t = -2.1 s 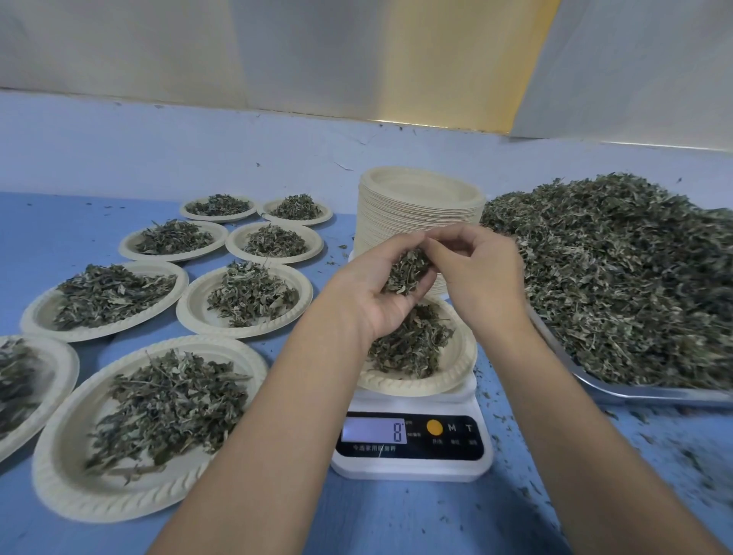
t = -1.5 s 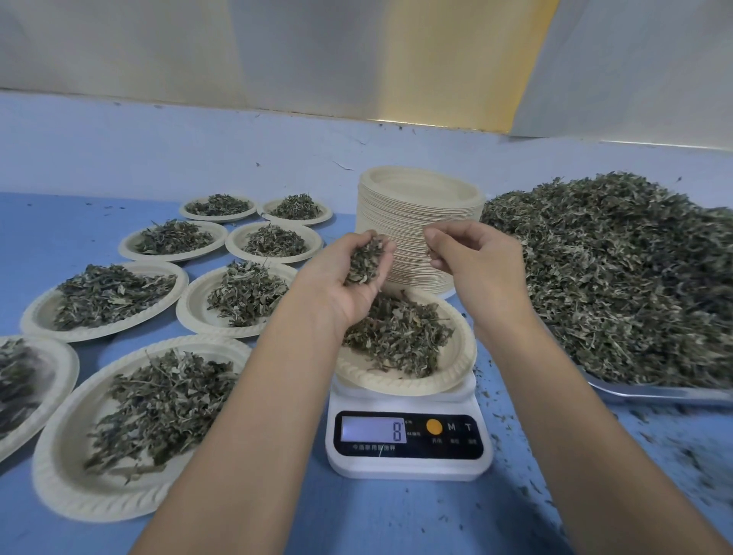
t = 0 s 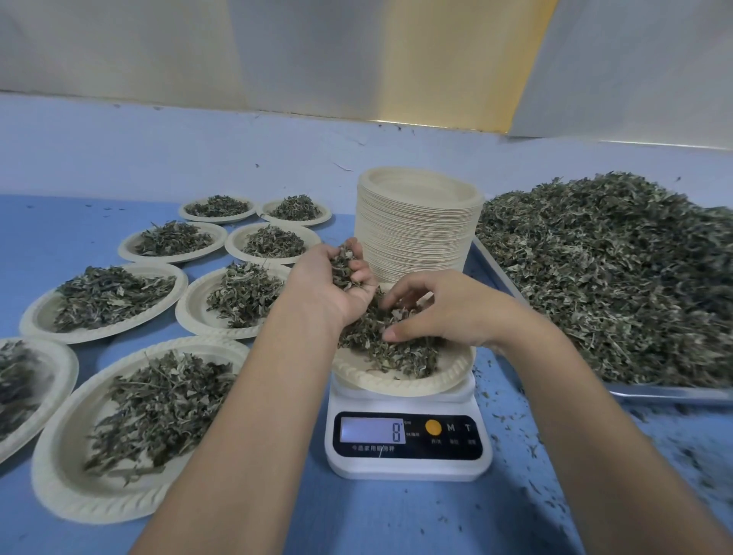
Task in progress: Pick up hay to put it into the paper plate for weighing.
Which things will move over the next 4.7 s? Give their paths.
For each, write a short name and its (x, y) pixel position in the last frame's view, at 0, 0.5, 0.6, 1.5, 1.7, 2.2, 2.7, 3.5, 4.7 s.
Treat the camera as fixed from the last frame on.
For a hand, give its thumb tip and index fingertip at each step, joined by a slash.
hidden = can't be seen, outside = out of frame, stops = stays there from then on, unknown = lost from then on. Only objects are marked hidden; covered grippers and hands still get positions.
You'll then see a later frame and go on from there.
handful of hay: (342, 268) (340, 262) (347, 263) (389, 275) (385, 270) (355, 260) (392, 263) (606, 324) hidden
left hand: (351, 255)/(359, 244) (339, 246)/(353, 237) (343, 245)/(360, 238) (390, 245)/(404, 248) (383, 245)/(398, 249) (355, 236)/(371, 238) (396, 243)/(412, 240) (613, 238)/(616, 271) (557, 234)/(565, 248)
right hand: (376, 338)/(375, 311) (394, 294)/(394, 286) (398, 270)/(400, 257) (391, 258)/(383, 248) (399, 244)/(396, 231) (408, 237)/(409, 226) (413, 245)/(410, 234) (653, 292)/(624, 279) (583, 281)/(571, 259)

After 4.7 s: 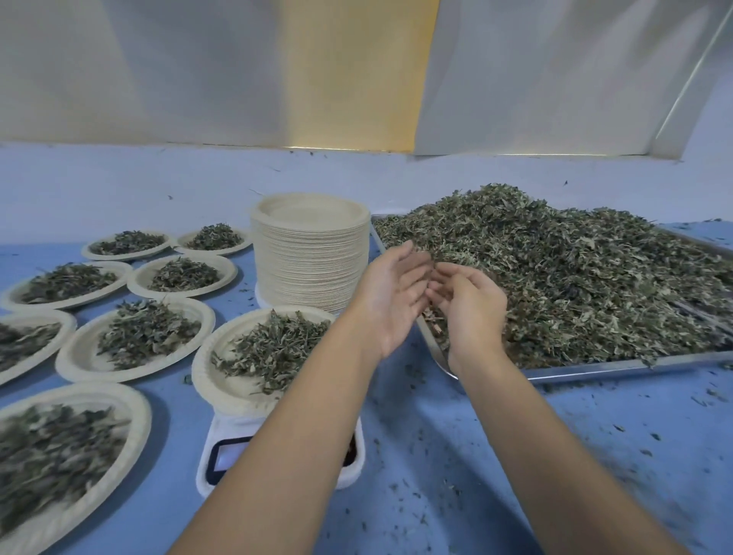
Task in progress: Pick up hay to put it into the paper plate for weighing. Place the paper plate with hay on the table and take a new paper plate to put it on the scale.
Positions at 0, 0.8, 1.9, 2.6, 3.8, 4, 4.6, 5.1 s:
paper plate with hay: (269, 358) (269, 358) (144, 281) (14, 253) (31, 250) stops
left hand: (416, 246)/(434, 257) (202, 290)/(220, 268) (67, 270)/(75, 260) outside outside/(13, 265) (4, 245)/(23, 257) (75, 232)/(84, 230) (207, 225)/(219, 221)
right hand: (452, 285)/(436, 266) (352, 296)/(338, 287) (210, 252)/(199, 257) (37, 251)/(47, 255) (70, 228)/(49, 226) (66, 228)/(45, 226) (82, 217)/(58, 212) (243, 197)/(230, 198)

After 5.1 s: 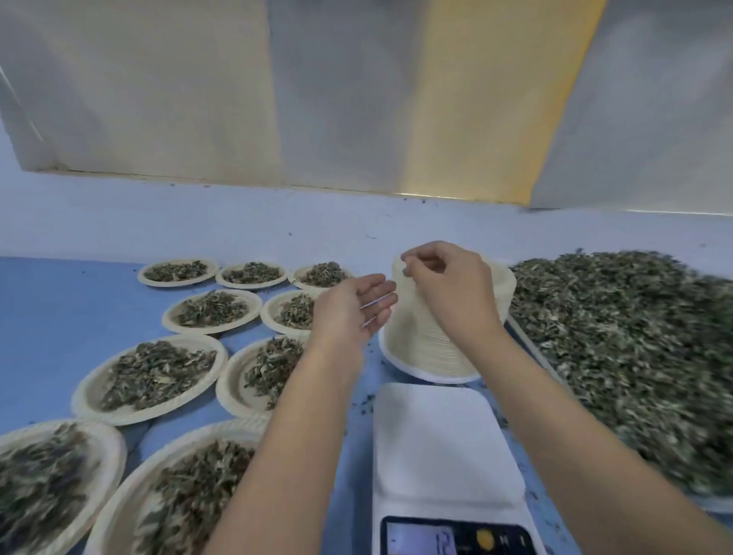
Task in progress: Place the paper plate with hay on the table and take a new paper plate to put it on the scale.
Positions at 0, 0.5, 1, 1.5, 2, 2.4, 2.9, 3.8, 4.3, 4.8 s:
paper plate: (456, 271) (456, 271) (452, 260) (445, 289) (451, 381) (438, 417) (439, 430) (450, 441) stops
handful of hay: hidden hidden hidden hidden hidden hidden hidden (628, 414) (613, 395) (577, 333)
left hand: (372, 281)/(387, 279) (384, 308)/(403, 297) (399, 315)/(417, 308) (383, 310)/(391, 318) (387, 358)/(381, 352) (373, 368)/(365, 391) (377, 374)/(360, 406) (610, 358)/(627, 368) (568, 350)/(600, 364) (512, 328)/(525, 338)
right hand: (411, 258)/(400, 258) (441, 278)/(440, 288) (459, 277)/(444, 258) (439, 326)/(427, 321) (516, 347)/(502, 332) (501, 373)/(532, 401) (498, 376)/(532, 405) (584, 422)/(590, 400) (611, 365)/(609, 374) (596, 301)/(586, 307)

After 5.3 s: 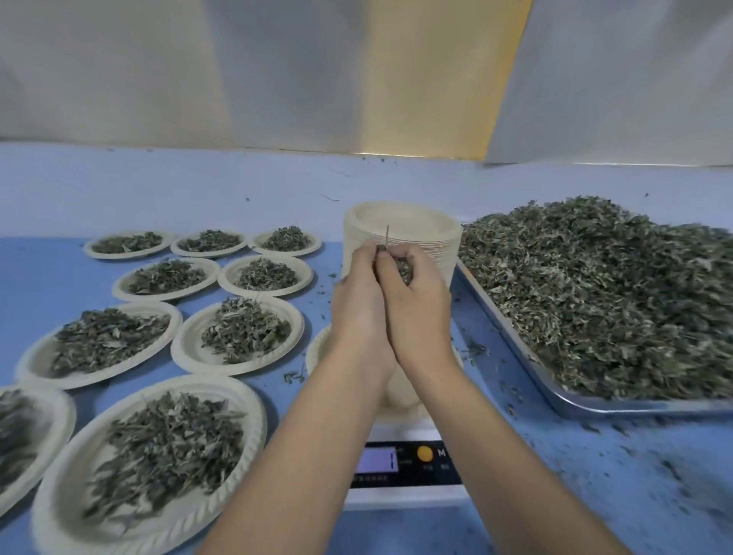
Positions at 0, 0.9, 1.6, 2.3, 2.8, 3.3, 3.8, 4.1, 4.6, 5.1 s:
handful of hay: (395, 267) (374, 291) (345, 298) (335, 289) (331, 290) (333, 293) (333, 293) (333, 293) (333, 294) (347, 299)
left hand: (375, 240)/(395, 261) (355, 266)/(361, 278) (327, 260)/(338, 271) (327, 251)/(337, 266) (322, 253)/(333, 268) (325, 255)/(333, 269) (322, 259)/(331, 270) (325, 257)/(333, 269) (326, 262)/(335, 271) (344, 264)/(356, 271)
right hand: (377, 251)/(373, 260) (377, 273)/(369, 279) (408, 272)/(396, 279) (385, 278)/(367, 277) (386, 271)/(363, 269) (390, 266)/(366, 269) (386, 262)/(357, 284) (393, 301)/(366, 274) (383, 301)/(358, 279) (343, 307)/(338, 282)

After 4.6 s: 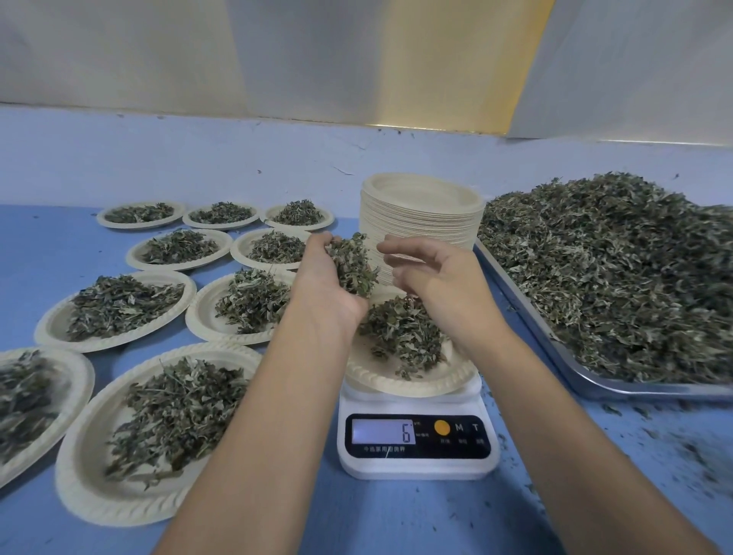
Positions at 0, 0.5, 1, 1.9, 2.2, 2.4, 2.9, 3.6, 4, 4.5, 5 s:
handful of hay: (352, 264) (366, 269) (348, 272) (341, 268) (339, 266) (339, 267) (335, 268) (342, 269) (344, 268) (357, 262) (509, 254)
left hand: (344, 232)/(354, 241) (363, 235)/(375, 242) (342, 241)/(352, 248) (337, 239)/(344, 246) (331, 237)/(341, 244) (329, 236)/(337, 245) (327, 238)/(334, 249) (335, 243)/(340, 250) (335, 240)/(341, 248) (351, 232)/(358, 239) (510, 232)/(519, 236)
right hand: (402, 274)/(378, 250) (362, 277)/(358, 251) (399, 263)/(390, 251) (388, 267)/(385, 263) (385, 273)/(377, 261) (383, 275)/(375, 263) (388, 262)/(383, 251) (406, 238)/(405, 229) (405, 242)/(406, 232) (417, 238)/(418, 223) (536, 258)/(538, 244)

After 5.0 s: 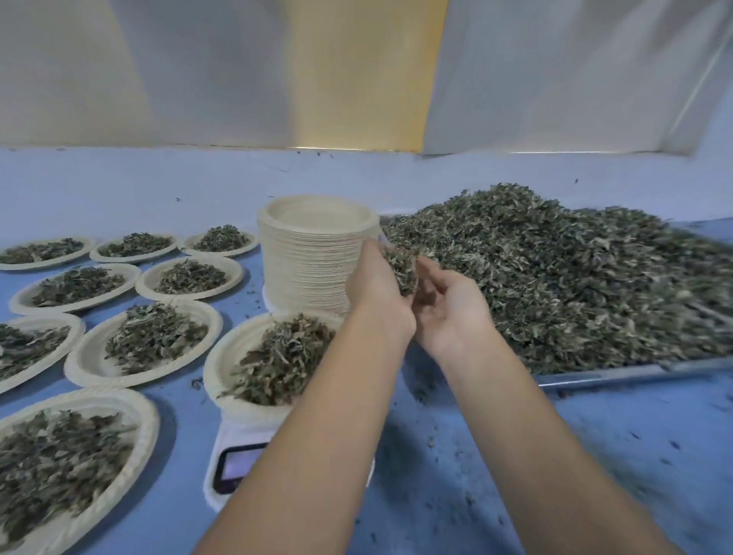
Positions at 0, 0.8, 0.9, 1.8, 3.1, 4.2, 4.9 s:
paper plate: (282, 364) (282, 364) (282, 364) (282, 364) (282, 364) (67, 291) outside
handful of hay: (400, 268) (489, 316) (486, 328) hidden hidden hidden hidden
left hand: (390, 248)/(398, 251) (492, 259)/(513, 273) (494, 261)/(508, 265) (453, 275)/(470, 274) (223, 292)/(242, 294) (22, 282)/(23, 270) outside
right hand: (418, 270)/(414, 257) (507, 297)/(491, 286) (507, 296)/(493, 287) (460, 294)/(467, 262) (365, 303)/(343, 288) (144, 279)/(136, 280) (29, 258)/(25, 257)

